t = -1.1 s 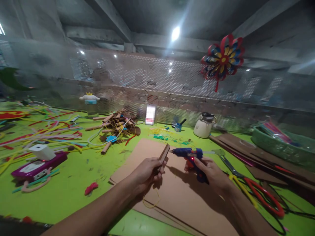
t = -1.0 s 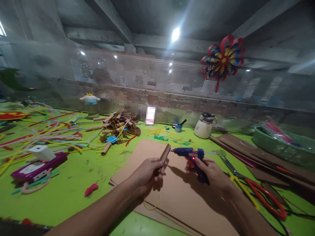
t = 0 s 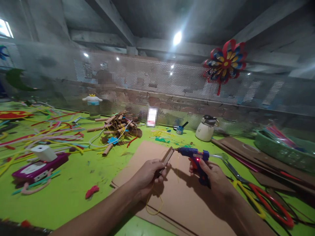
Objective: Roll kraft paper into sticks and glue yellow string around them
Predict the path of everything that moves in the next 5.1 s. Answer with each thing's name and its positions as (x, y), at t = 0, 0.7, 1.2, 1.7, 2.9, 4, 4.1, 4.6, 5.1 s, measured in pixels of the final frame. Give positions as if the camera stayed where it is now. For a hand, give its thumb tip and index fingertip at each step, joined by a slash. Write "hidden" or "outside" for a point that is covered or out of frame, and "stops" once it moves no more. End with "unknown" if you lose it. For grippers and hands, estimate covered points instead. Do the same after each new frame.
blue hot glue gun: (195, 155) (197, 156) (191, 170) (185, 182) stops
rolled kraft paper stick: (166, 159) (165, 157) (148, 145) (150, 151) (160, 161) (168, 170) (167, 169) (168, 171) (169, 170)
thin yellow string: hidden hidden hidden hidden (153, 137) (170, 141) (169, 146) (175, 169) (169, 187)
left hand: (166, 166)/(170, 167) (166, 163)/(169, 165) (152, 151)/(153, 149) (153, 157)/(154, 155) (161, 166)/(164, 166) (168, 175)/(172, 177) (167, 174)/(171, 175) (169, 177)/(173, 178) (169, 178)/(174, 178)
right hand: (200, 161)/(191, 166) (201, 161)/(193, 165) (201, 172)/(194, 162) (172, 148)/(174, 146) (159, 131)/(161, 132) (176, 131)/(179, 133) (174, 141)/(177, 144) (180, 162)/(182, 166) (176, 179)/(179, 184)

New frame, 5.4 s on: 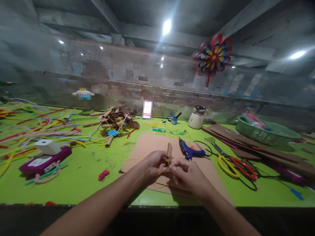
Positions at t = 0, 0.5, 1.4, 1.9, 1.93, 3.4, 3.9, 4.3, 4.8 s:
rolled kraft paper stick: (169, 153) (168, 150) (171, 149) (169, 146) (169, 146) (168, 150) (168, 147) (171, 144) (170, 141)
thin yellow string: (167, 168) (166, 170) (164, 163) (163, 160) (163, 160) (164, 174) (164, 175) (167, 174) (163, 174)
left hand: (169, 158)/(172, 157) (169, 155)/(172, 154) (168, 155)/(173, 156) (167, 152)/(172, 153) (166, 152)/(172, 153) (169, 147)/(175, 152) (170, 146)/(172, 152) (170, 149)/(170, 154) (170, 146)/(172, 148)
right hand: (170, 168)/(173, 173) (169, 186)/(170, 190) (180, 141)/(174, 140) (177, 138)/(173, 140) (177, 138)/(173, 140) (170, 140)/(170, 134) (170, 140)/(170, 135) (174, 134)/(173, 136) (177, 134)/(176, 135)

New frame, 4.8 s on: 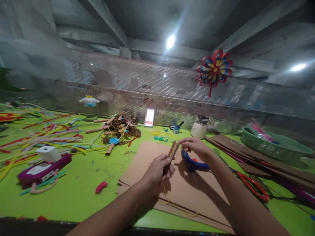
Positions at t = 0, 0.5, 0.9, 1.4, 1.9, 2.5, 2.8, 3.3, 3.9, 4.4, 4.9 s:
blue hot glue gun: (191, 163) (191, 163) (191, 163) (191, 163) (191, 163) (191, 163) (191, 163) (191, 163) (190, 163) (189, 162) (187, 152)
rolled kraft paper stick: (172, 152) (171, 149) (161, 150) (160, 140) (162, 141) (168, 149) (169, 150) (169, 151) (162, 152) (160, 153) (164, 156)
thin yellow string: (165, 189) (163, 190) (158, 190) (152, 176) (157, 183) (161, 188) (161, 190) (162, 190) (159, 192) (156, 189) (158, 199)
left hand: (173, 158)/(175, 160) (169, 157)/(171, 159) (160, 158)/(163, 159) (162, 148)/(163, 145) (164, 147)/(165, 148) (171, 157)/(171, 158) (171, 158)/(172, 160) (172, 160)/(172, 161) (165, 159)/(165, 161) (163, 161)/(164, 161) (165, 163)/(168, 166)
right hand: (180, 145)/(178, 146) (179, 143)/(177, 145) (169, 146)/(169, 150) (162, 163)/(158, 169) (165, 172)/(165, 179) (176, 142)/(175, 141) (176, 143)/(175, 142) (176, 142)/(172, 144) (194, 155)/(193, 158) (197, 165)/(191, 160) (192, 159)/(187, 166)

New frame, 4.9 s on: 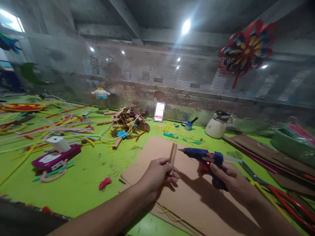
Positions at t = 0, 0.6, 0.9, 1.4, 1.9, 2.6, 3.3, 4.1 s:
blue hot glue gun: (206, 159) (208, 155) (212, 154) (213, 154) stops
rolled kraft paper stick: (173, 156) (178, 159) stops
thin yellow string: (163, 206) (174, 176) (171, 181) (169, 182) (170, 182) (171, 185) (172, 187) (171, 188)
left hand: (175, 165)/(177, 168) (180, 168)/(183, 175) (182, 168)/(183, 173) (182, 166)/(183, 173) (183, 166)/(184, 172) (182, 166)/(183, 173) (183, 167)/(184, 175) (182, 167)/(184, 176)
right hand: (210, 166)/(201, 171) (214, 162)/(208, 173) (217, 162)/(209, 172) (219, 163)/(212, 175) (218, 166)/(214, 180) (220, 166)/(216, 179) stops

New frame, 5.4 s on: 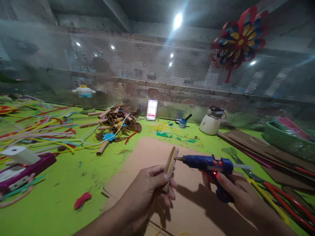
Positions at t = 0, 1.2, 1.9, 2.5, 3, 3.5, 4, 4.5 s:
thin yellow string: (160, 205) (162, 207) (157, 201) stops
right hand: (216, 174)/(212, 192) (217, 168)/(206, 176) (217, 174)/(210, 190) (217, 177)/(211, 190) (216, 180)/(210, 192) (217, 180)/(213, 194) (215, 181)/(214, 196) (215, 176)/(210, 189)

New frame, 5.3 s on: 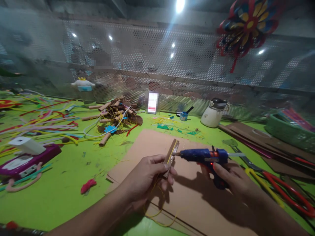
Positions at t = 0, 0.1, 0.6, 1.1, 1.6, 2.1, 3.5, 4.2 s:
blue hot glue gun: (207, 159) (209, 153) (204, 146) (194, 153) stops
rolled kraft paper stick: (171, 155) (171, 156) (173, 154) (178, 165) (178, 177) (173, 183) (179, 174) (182, 173)
thin yellow string: (158, 186) (159, 186) (163, 197) (165, 204) (151, 210) (151, 213) (171, 213) (172, 215)
left hand: (174, 166)/(175, 169) (174, 167)/(175, 169) (174, 166)/(177, 165) (177, 179)/(181, 177) (171, 183)/(177, 180) (176, 167)/(180, 184) (186, 177)/(181, 182) (184, 170)/(183, 183)
right hand: (212, 166)/(207, 177) (214, 160)/(209, 173) (202, 152)/(201, 149) (193, 162)/(181, 147) (195, 177)/(188, 175) (195, 178)/(188, 178) (188, 166)/(191, 174) (185, 168)/(181, 154)

